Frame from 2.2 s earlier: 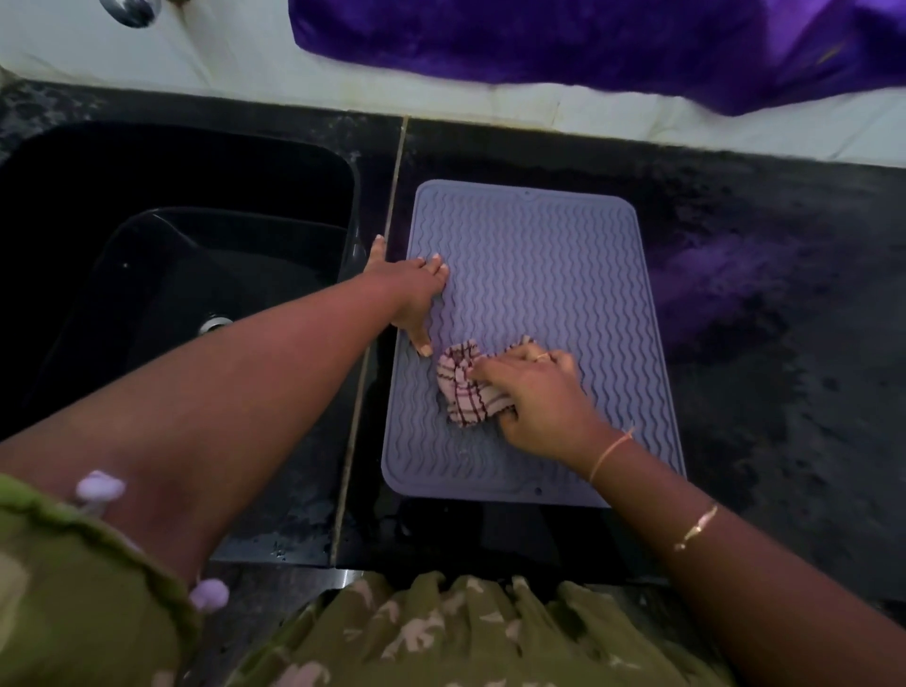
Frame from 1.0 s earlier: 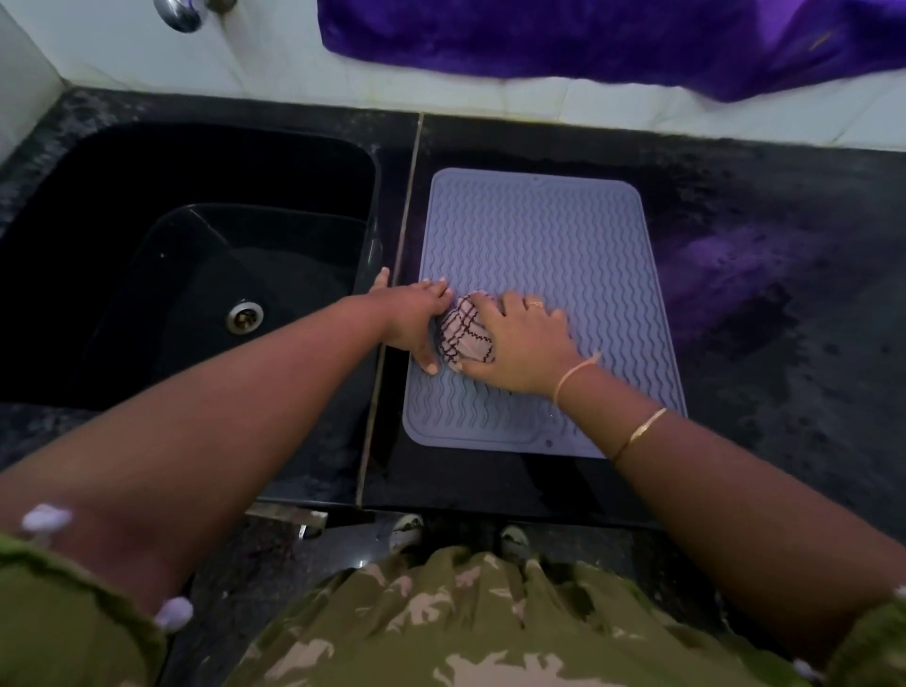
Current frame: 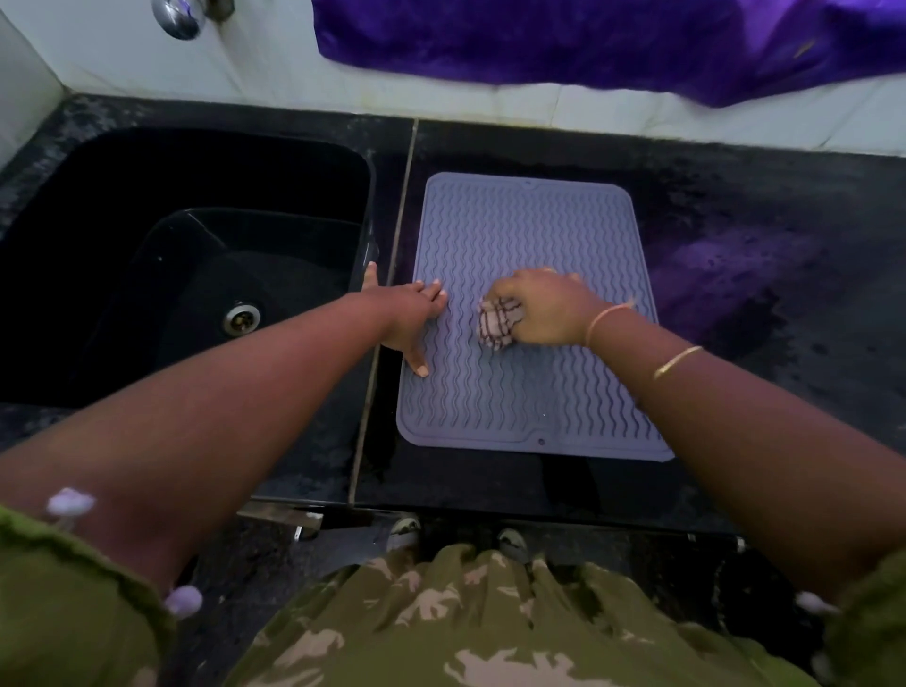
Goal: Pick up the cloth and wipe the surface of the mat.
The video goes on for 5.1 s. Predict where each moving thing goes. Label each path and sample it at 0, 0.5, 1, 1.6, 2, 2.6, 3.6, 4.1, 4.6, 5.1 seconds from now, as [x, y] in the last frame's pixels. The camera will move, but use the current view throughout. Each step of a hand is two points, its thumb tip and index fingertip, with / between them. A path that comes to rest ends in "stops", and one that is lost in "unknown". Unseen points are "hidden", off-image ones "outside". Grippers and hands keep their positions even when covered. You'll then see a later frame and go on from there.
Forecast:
pink checked cloth: [498, 322] [500, 414] [497, 385] [569, 276] [541, 162] [503, 254] [494, 322] [485, 297] [501, 335] [500, 388]
left hand: [426, 371]/[442, 286] [426, 373]/[442, 285] [425, 373]/[443, 285] [443, 329]/[442, 280] [445, 333]/[467, 238] [450, 336]/[464, 242] [453, 335]/[464, 240] [454, 332]/[465, 242] [452, 324]/[455, 285] [453, 372]/[454, 291]
right hand: [514, 328]/[488, 302] [516, 406]/[479, 399] [513, 377]/[480, 372] [571, 245]/[541, 247] [524, 169]/[529, 151] [519, 263]/[498, 227] [515, 357]/[489, 310] [504, 308]/[481, 271] [517, 342]/[487, 311] [515, 380]/[479, 360]

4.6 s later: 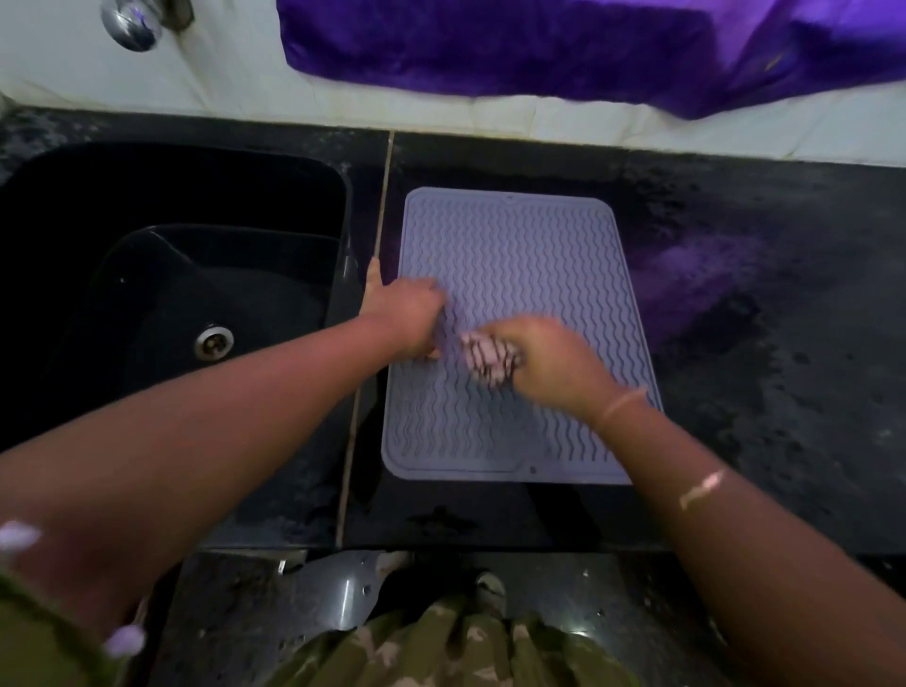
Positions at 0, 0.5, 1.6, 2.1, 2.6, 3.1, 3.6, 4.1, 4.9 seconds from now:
pink checked cloth: [490, 358] [490, 414] [495, 355] [508, 457] [491, 379] [529, 434] [491, 456] [501, 397] [532, 451]
left hand: [438, 346]/[440, 305] [441, 396]/[439, 311] [444, 399]/[441, 313] [441, 399]/[440, 315] [442, 401]/[439, 317] [439, 399]/[438, 314] [442, 397]/[438, 315] [438, 390]/[440, 314] [441, 400]/[440, 312]
right hand: [507, 365]/[475, 333] [506, 405]/[468, 384] [516, 363]/[476, 339] [531, 453]/[470, 440] [517, 382]/[484, 377] [553, 415]/[503, 429] [523, 453]/[488, 444] [496, 368]/[498, 335] [558, 460]/[501, 428]

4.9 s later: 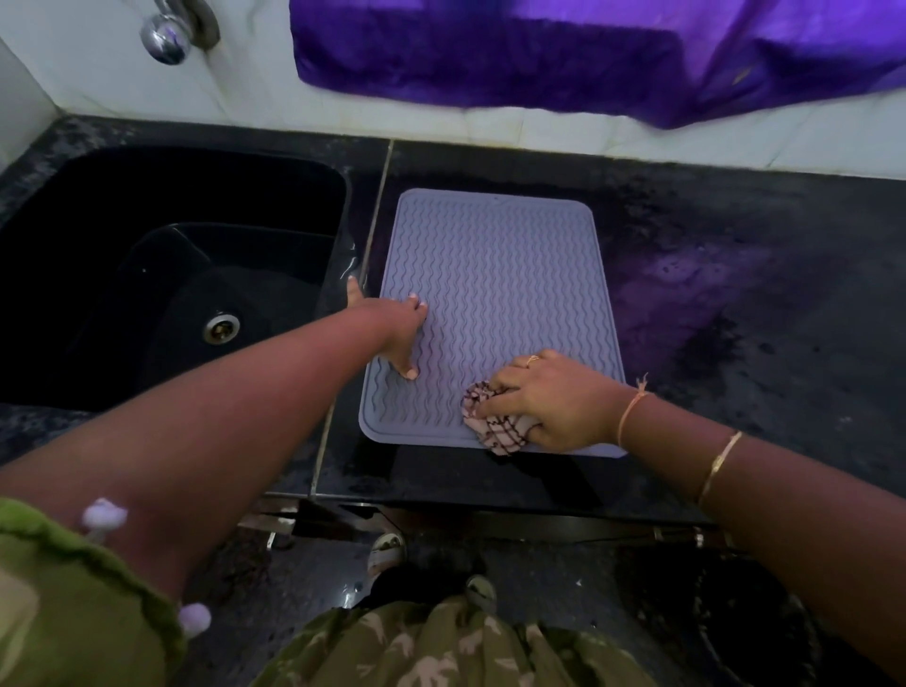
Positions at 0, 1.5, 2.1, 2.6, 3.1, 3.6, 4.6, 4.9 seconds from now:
pink checked cloth: [497, 419] [479, 207] [490, 185] [482, 324] [488, 240] [487, 360] [469, 278] [467, 350]
left hand: [418, 373]/[422, 296] [426, 326]/[450, 248] [425, 326]/[451, 246] [428, 325]/[450, 244] [429, 326]/[451, 246] [432, 325]/[450, 243] [428, 353]/[450, 278] [428, 352]/[450, 275]
right hand: [520, 428]/[470, 397] [490, 221]/[486, 194] [506, 202]/[495, 179] [505, 368]/[490, 320] [495, 250]/[485, 234] [501, 374]/[475, 341] [465, 293]/[489, 264] [472, 362]/[482, 322]

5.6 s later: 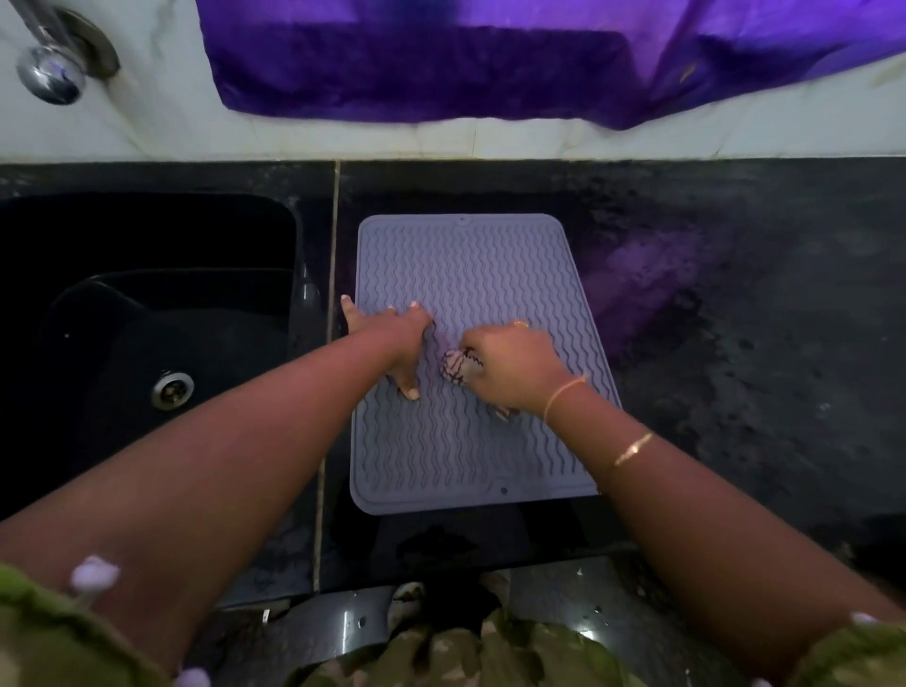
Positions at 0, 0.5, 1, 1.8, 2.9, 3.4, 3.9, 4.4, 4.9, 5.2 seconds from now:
pink checked cloth: [464, 367] [522, 462] [449, 457] [556, 310] [484, 320] [471, 274] [527, 389] [497, 360] [529, 323] [480, 356]
left hand: [414, 401]/[419, 312] [416, 396]/[425, 310] [412, 397]/[429, 317] [449, 357]/[442, 273] [433, 347]/[443, 267] [430, 342]/[437, 260] [444, 357]/[439, 259] [447, 354]/[436, 268] [453, 381]/[442, 307] [447, 413]/[437, 302]
right hand: [469, 369]/[471, 349] [521, 473]/[488, 442] [465, 477]/[434, 443] [561, 287]/[537, 288] [490, 329]/[470, 296] [473, 278]/[475, 258] [500, 383]/[486, 355] [482, 368]/[491, 345] [508, 293]/[506, 284] [466, 364]/[472, 347]

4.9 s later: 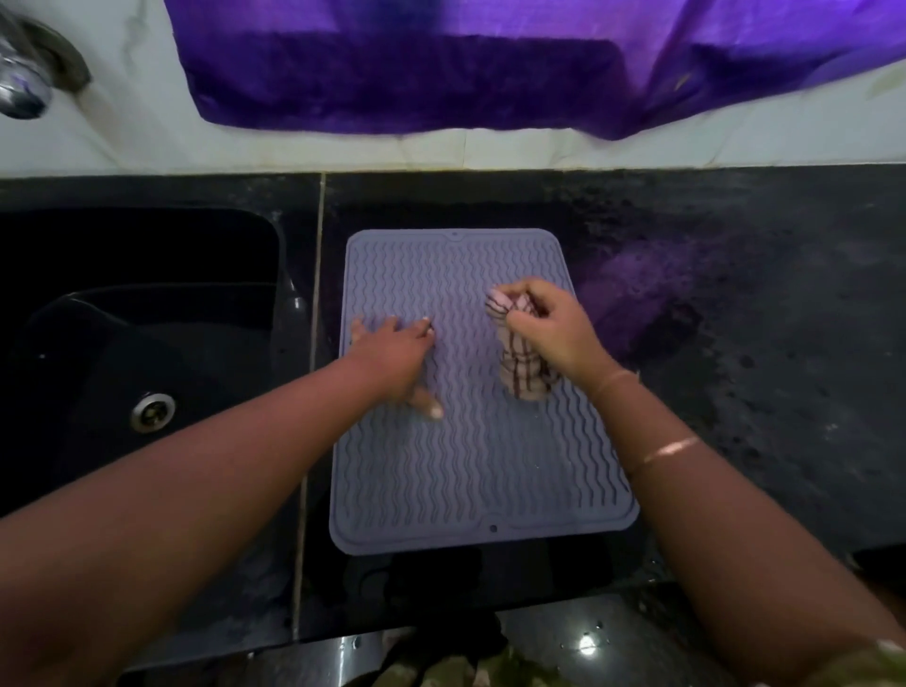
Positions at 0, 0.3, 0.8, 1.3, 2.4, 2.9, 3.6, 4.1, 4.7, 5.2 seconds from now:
pink checked cloth: [521, 344] [470, 380] [495, 494] [496, 391] [490, 465] [511, 443] [544, 459] [549, 453] [527, 242] [488, 228]
left hand: [442, 406]/[431, 325] [436, 439]/[425, 321] [439, 435]/[426, 320] [439, 466]/[433, 345] [440, 465]/[431, 342] [440, 466]/[432, 344] [442, 466]/[432, 343] [440, 469]/[432, 344] [470, 353]/[448, 271] [482, 339]/[454, 249]
right hand: [499, 313]/[496, 303] [455, 389]/[462, 369] [479, 511]/[475, 480] [470, 390]/[470, 359] [488, 500]/[467, 443] [500, 465]/[494, 431] [538, 471]/[529, 457] [541, 464]/[534, 438] [556, 229]/[536, 202] [470, 246]/[491, 221]

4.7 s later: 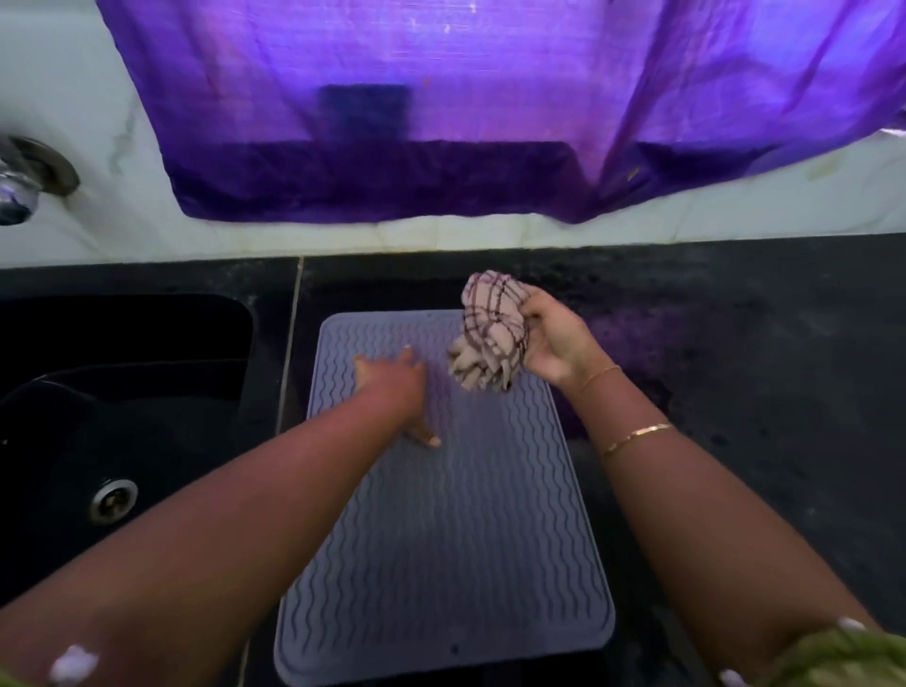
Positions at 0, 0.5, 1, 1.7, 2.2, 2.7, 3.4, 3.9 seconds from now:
pink checked cloth: [490, 330] [457, 309] [485, 386] [498, 460] [478, 421] [489, 387] [507, 555] [497, 616]
left hand: [437, 440]/[417, 354] [452, 422]/[424, 330] [453, 423]/[423, 329] [453, 422]/[423, 329] [452, 422]/[423, 328] [458, 423]/[431, 360] [452, 489]/[446, 414] [440, 547]/[447, 432]
right hand: [517, 318]/[496, 292] [440, 327]/[461, 301] [472, 352]/[470, 337] [462, 430]/[463, 416] [469, 413]/[458, 381] [466, 373]/[466, 363] [483, 537]/[470, 509] [501, 636]/[475, 592]

